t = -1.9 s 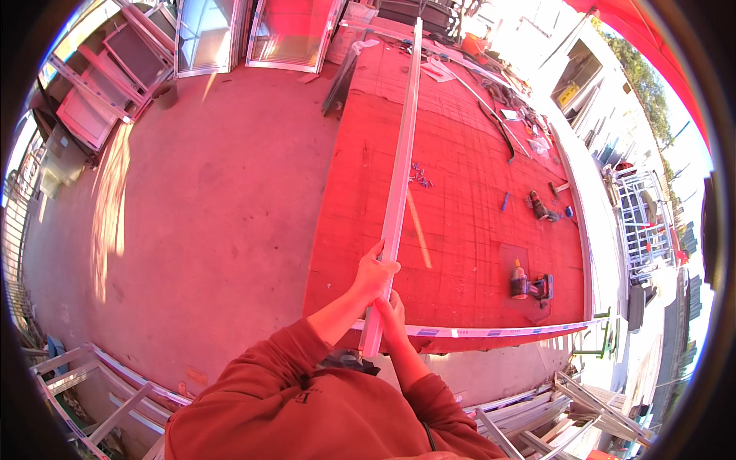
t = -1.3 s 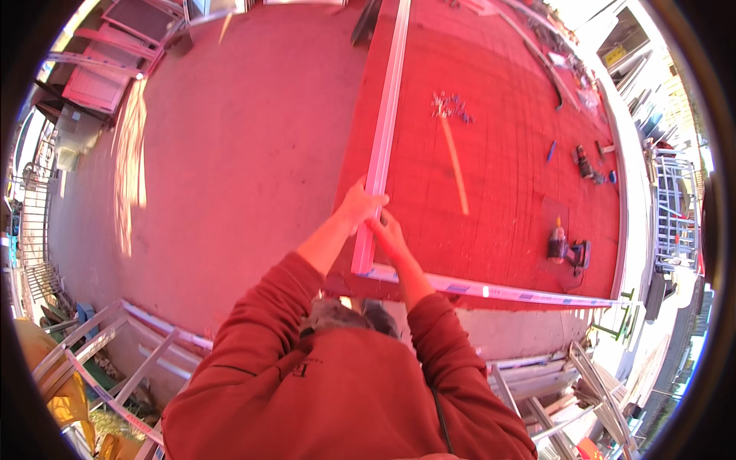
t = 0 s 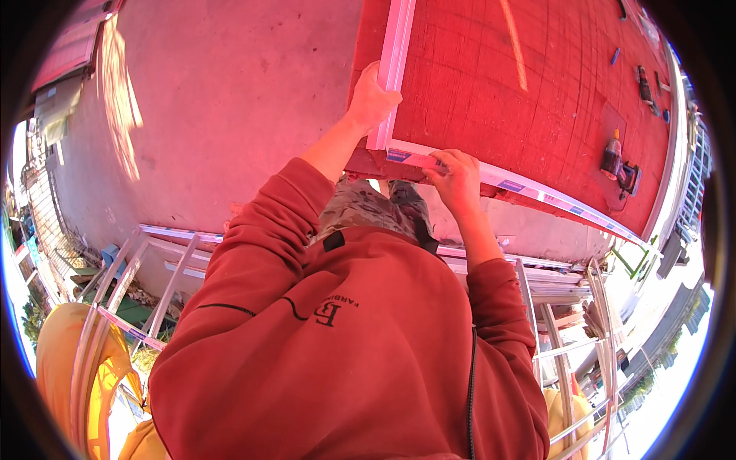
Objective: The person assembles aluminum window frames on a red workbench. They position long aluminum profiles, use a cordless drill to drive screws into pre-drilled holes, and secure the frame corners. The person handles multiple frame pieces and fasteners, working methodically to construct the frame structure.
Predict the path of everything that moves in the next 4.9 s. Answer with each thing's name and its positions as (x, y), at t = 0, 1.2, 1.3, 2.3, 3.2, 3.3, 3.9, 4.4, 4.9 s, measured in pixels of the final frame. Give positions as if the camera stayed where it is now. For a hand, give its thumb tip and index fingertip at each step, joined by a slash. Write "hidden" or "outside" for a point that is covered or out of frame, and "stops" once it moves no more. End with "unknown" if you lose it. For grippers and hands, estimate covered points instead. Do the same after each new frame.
left hand: (400, 92)/(385, 64) (408, 113)/(399, 80) (408, 113)/(400, 81) (405, 107)/(395, 74) (411, 112)/(402, 81) (410, 111)/(401, 80) (365, 117)/(365, 98) (354, 131)/(356, 116) (373, 140)/(371, 117)
right hand: (427, 172)/(433, 154) (425, 167)/(423, 158) (425, 167)/(422, 158) (420, 165)/(416, 155) (419, 162)/(417, 159) (420, 160)/(417, 158) (384, 153)/(410, 144) (393, 154)/(407, 152) (411, 149)/(419, 149)

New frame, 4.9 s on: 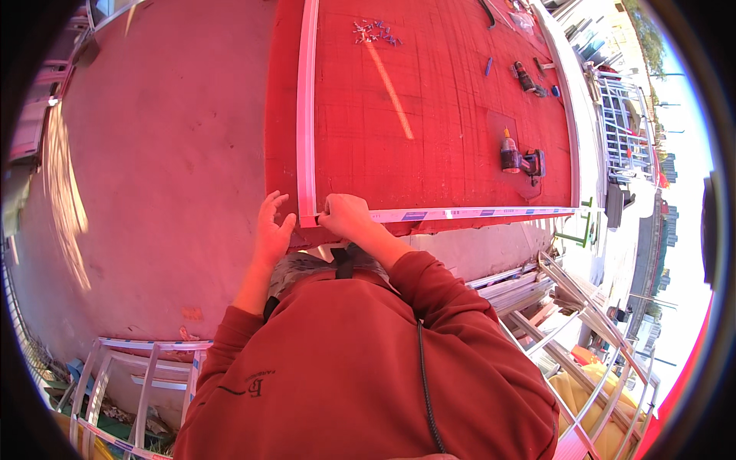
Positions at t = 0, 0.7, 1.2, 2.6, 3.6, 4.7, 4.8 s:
long plain aluminum profile: (307, 69) (307, 69) (307, 69) (307, 69) (322, 128) (331, 140) (332, 138)
cordless drill with yellow bit: (520, 160) (520, 160) (518, 159) (366, 255) (344, 264) (351, 264) (347, 268)
small screw: hidden hidden (348, 48) (306, 172) (317, 229) stops
left hand: (289, 216)/(284, 197) (344, 82)/(335, 74) (349, 52)/(345, 51) (302, 159)/(307, 168) (313, 234)/(320, 208) (314, 239)/(321, 213) (314, 240)/(322, 214)
right hand: (323, 215)/(330, 214) (519, 168)/(520, 150) (512, 175)/(512, 152) (357, 269)/(360, 253) (337, 281)/(336, 261) (348, 299)/(349, 272) (344, 295)/(351, 267)

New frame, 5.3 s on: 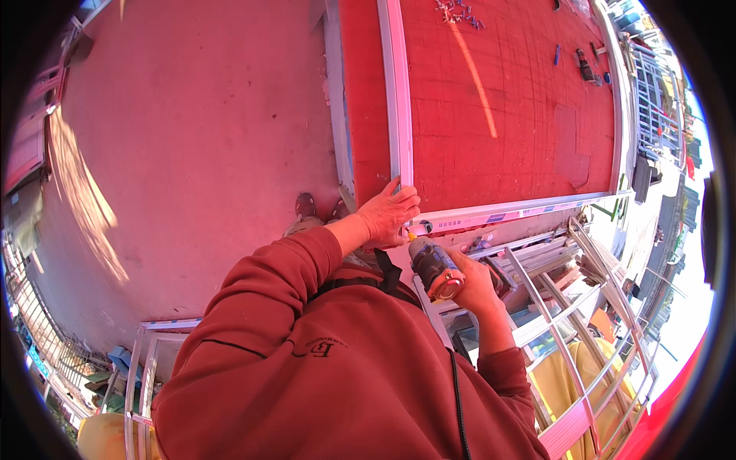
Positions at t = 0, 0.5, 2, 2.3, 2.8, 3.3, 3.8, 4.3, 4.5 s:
long plain aluminum profile: (396, 63) outside outside outside outside outside hidden hidden hidden
cordless drill with yellow bit: (443, 270) (453, 266) outside stops
left hand: (404, 238)/(415, 213) (382, 231)/(413, 204) outside outside outside unknown
right hand: (438, 283)/(442, 252) (432, 279)/(435, 270) outside (422, 33)/(424, 40) (442, 45)/(443, 55) outside unknown

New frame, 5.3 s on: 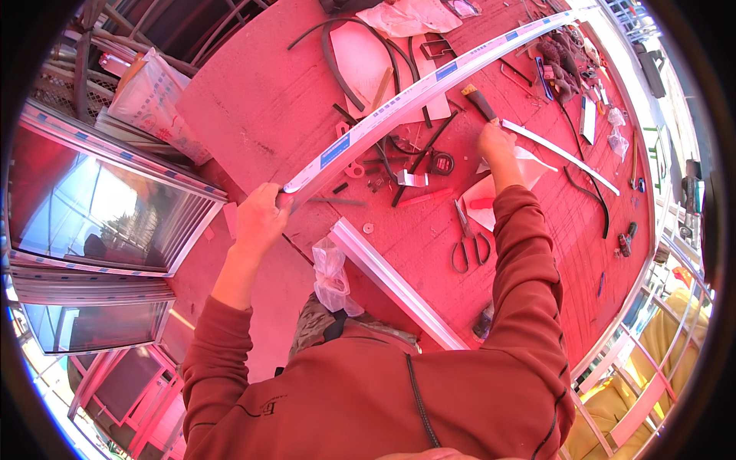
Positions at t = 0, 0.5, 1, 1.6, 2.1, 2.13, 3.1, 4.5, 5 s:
long plain aluminum profile: (420, 308) (420, 308) (420, 308) (342, 273) (342, 266) (342, 265) (345, 257) (394, 315) (394, 315)
aluminum profile with blue-label film: (443, 78) (468, 94) (457, 96) (462, 95) (467, 102) (467, 102) (456, 103) (479, 87) (479, 87)
cordless drill with yellow bit: (485, 322) (485, 322) (485, 322) (485, 322) (485, 322) (485, 322) (485, 322) (486, 321) (417, 326)
white paper sheet: (517, 175) (508, 195) stops
left hand: (289, 200)/(281, 192) (333, 217)/(329, 197) (345, 215)/(335, 192) (350, 194)/(344, 212) (363, 207)/(347, 216) (363, 207)/(347, 216) (352, 209)/(345, 202) (398, 239)/(397, 234) (369, 255)/(382, 255)
right hand: (481, 133)/(483, 134) (432, 183)/(436, 183) (397, 244)/(407, 229) (361, 277)/(360, 249) (355, 275)/(359, 244) (355, 274)/(359, 243) (357, 265)/(355, 236) (476, 332)/(491, 314) (405, 350)/(414, 333)

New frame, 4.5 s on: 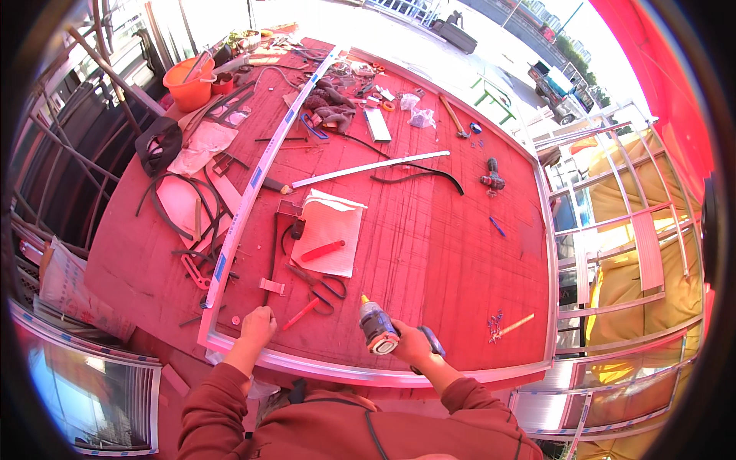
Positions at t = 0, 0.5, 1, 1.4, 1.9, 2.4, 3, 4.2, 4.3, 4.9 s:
aluminum profile with blue-label film: (267, 159) (267, 159) (267, 159) (267, 159) (267, 159) (274, 176) (273, 180) (270, 185) stops
cordless drill with yellow bit: (389, 333) (289, 383) (263, 397) (278, 375) (231, 335) (217, 334) (215, 331) (212, 337) (215, 333) (197, 349)
small screw: hidden (236, 340) (226, 360) (230, 351) (217, 320) (216, 333) hidden (218, 336) (221, 334) hidden
left hand: (273, 319)/(271, 316) (222, 328)/(232, 325) (210, 354)/(222, 352) (217, 348)/(228, 345) (233, 322)/(202, 324) (230, 323)/(211, 324) stops
right hand: (384, 347)/(386, 325) (304, 390)/(297, 372) (302, 395)/(288, 382) (310, 368)/(298, 358) (269, 330)/(263, 322) (251, 323)/(235, 316) (250, 321)/(234, 309) (259, 337)/(237, 316) (261, 335)/(239, 311) (235, 345)/(216, 327)

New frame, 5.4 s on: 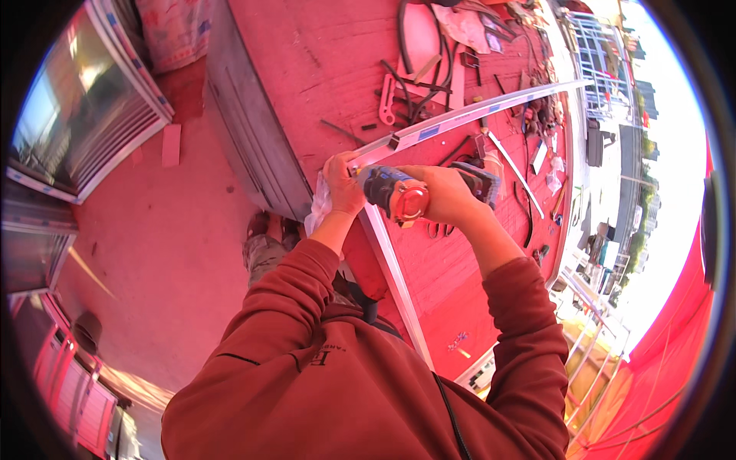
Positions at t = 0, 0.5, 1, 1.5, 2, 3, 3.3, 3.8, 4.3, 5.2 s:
long plain aluminum profile: (403, 297) (403, 297) (403, 297) (411, 318) (412, 328) (415, 341) stops
aluminum profile with blue-label film: (489, 107) (481, 111) (513, 123) (513, 123) (513, 123) (513, 123) (513, 123) hidden hidden hidden
cordless drill with yellow bit: (408, 191) (396, 317) (300, 394) (281, 400) (261, 390) (321, 417) (335, 422) hidden hidden (410, 404)
left hand: (366, 166)/(356, 156) (356, 152)/(347, 140) (395, 255)/(414, 244) (398, 292)/(403, 285) (402, 304)/(404, 294) (444, 336)/(443, 330) (453, 354)/(451, 352) outside (464, 443)/(468, 443) (454, 390)/(451, 390)
right hand: (402, 197)/(397, 176) (387, 333)/(391, 332) (287, 393)/(293, 392) (276, 394)/(277, 395) (258, 381)/(258, 380) (312, 408)/(312, 407) (338, 416)/(337, 415) (351, 421)/(350, 420) (383, 425)/(381, 426) (407, 405)/(406, 404)

